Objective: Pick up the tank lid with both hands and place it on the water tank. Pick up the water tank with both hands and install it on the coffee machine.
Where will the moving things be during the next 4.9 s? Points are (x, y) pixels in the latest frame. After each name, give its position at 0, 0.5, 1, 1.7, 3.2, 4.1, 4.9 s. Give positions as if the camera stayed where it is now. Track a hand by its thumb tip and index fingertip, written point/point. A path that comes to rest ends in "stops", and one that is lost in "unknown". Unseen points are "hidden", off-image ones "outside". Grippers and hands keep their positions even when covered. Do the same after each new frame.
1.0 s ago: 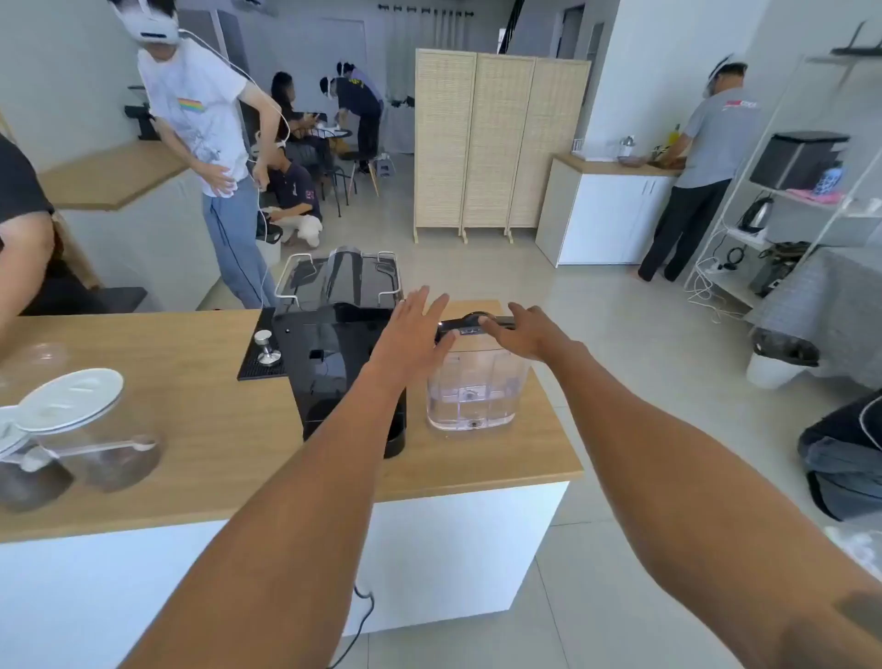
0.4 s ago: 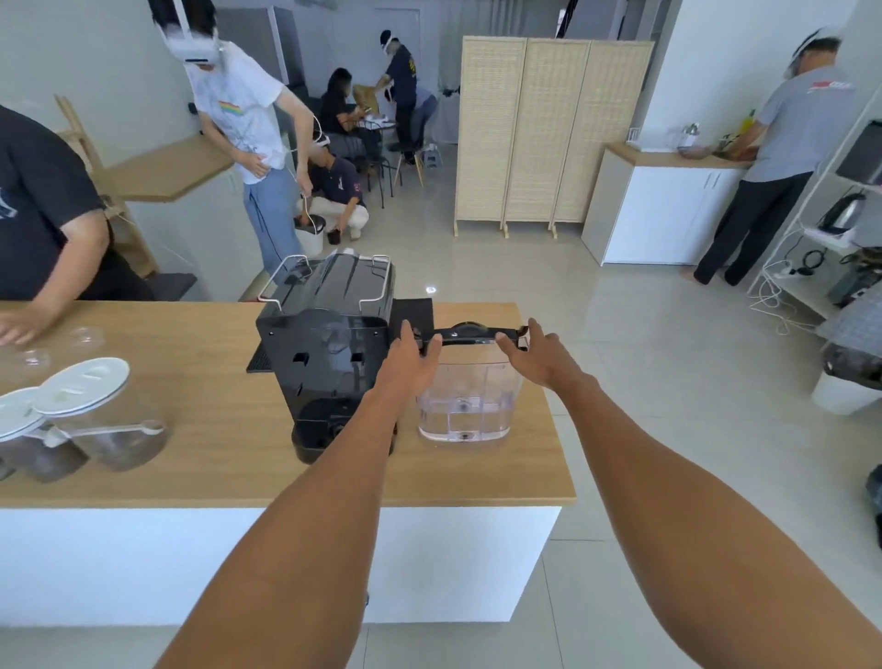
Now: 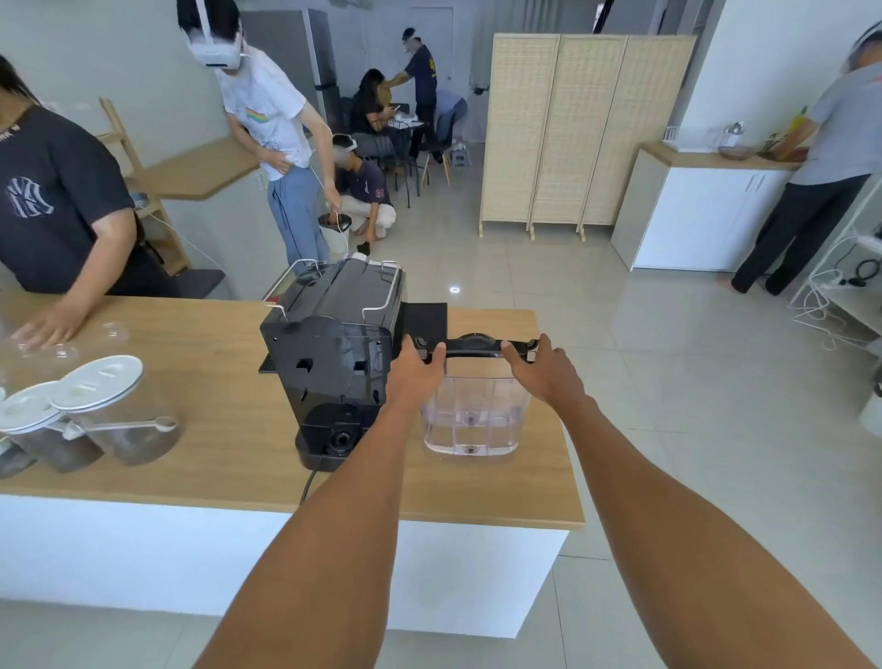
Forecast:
left hand: (440, 342)/(407, 336) (443, 345)/(413, 341) (447, 345)/(416, 340) (458, 358)/(413, 332) (424, 331)/(417, 331) (431, 370)/(417, 347) (457, 404)/(423, 345)
right hand: (503, 344)/(533, 347) (501, 346)/(525, 347) (499, 351)/(524, 342) (499, 352)/(528, 329) (535, 334)/(536, 335) (527, 360)/(533, 345) (494, 399)/(533, 344)

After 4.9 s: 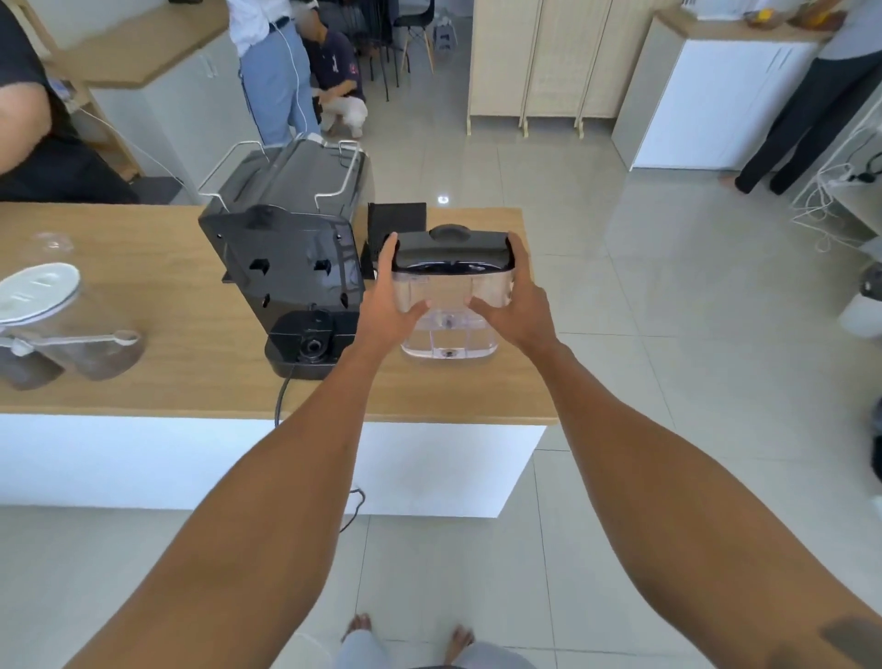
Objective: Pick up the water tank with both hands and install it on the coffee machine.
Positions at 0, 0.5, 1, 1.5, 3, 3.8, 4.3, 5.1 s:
black tank lid: (453, 250) (448, 248) (430, 226) (364, 239) (263, 214) (271, 241) stops
clear plastic water tank: (451, 310) (445, 310) (433, 305) (363, 328) (264, 293) (270, 310) stops
left hand: (430, 304)/(390, 240) (422, 300)/(382, 236) (412, 292)/(357, 218) (341, 305)/(290, 227) (248, 271)/(195, 193) (249, 289)/(204, 221) (250, 287)/(199, 221) (223, 276)/(166, 216)
right hand: (470, 297)/(514, 235) (466, 293)/(509, 234) (455, 277)/(499, 204) (391, 296)/(438, 221) (284, 266)/(331, 193) (297, 285)/(345, 221) (296, 288)/(345, 223) (296, 292)/(348, 222)

